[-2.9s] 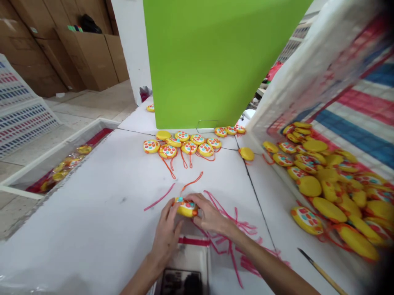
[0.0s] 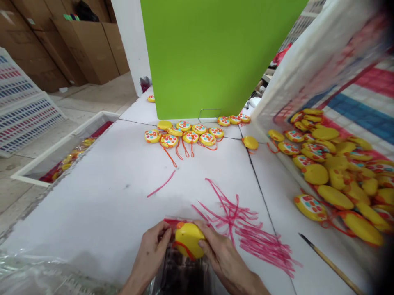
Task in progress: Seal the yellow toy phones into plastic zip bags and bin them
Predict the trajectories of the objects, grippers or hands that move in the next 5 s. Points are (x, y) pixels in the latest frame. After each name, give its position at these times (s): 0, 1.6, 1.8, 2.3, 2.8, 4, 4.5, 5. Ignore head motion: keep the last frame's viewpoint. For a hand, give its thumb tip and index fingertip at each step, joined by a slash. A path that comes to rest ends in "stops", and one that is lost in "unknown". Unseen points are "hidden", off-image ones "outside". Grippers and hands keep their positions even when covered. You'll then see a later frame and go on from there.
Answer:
yellow toy phone: (190, 240) (188, 250) (188, 259) (189, 263) (188, 261) hidden hidden hidden
clear plastic zip bag: (183, 262) (184, 243) (185, 256) (186, 261) (186, 260) hidden hidden hidden
yellow toy phone: (250, 143) (250, 143) (250, 143) (250, 143) (250, 143) (250, 143) (245, 140) (242, 148)
left hand: (172, 228)/(175, 233) (168, 230)/(169, 238) (167, 233)/(168, 239) (167, 236)/(166, 240) (164, 236)/(163, 239) unknown
right hand: (201, 239)/(193, 222) (264, 231)/(263, 234) (268, 234)/(261, 217) (203, 232)/(200, 231) (205, 232)/(202, 232) (247, 149)/(246, 148) (242, 141)/(245, 136) (247, 145)/(242, 148)

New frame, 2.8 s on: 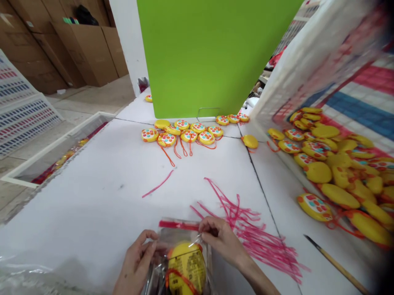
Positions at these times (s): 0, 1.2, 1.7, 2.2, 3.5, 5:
yellow toy phone: (250, 142) (250, 142) (245, 139) (242, 147) (217, 185) (200, 192)
yellow toy phone: (150, 134) (150, 134) (152, 134) hidden (172, 143) (172, 143)
yellow toy phone: (166, 139) (166, 139) (166, 139) hidden (186, 158) (186, 158)
yellow toy phone: (162, 124) (162, 124) (162, 124) hidden (183, 129) (183, 129)
yellow toy phone: (172, 129) (172, 129) (172, 129) hidden (196, 143) (196, 143)
right hand: (204, 235)/(201, 235) (248, 148)/(247, 147) (241, 140)/(245, 135) (247, 143)/(243, 147) (227, 176)/(217, 170) (209, 187)/(207, 181)

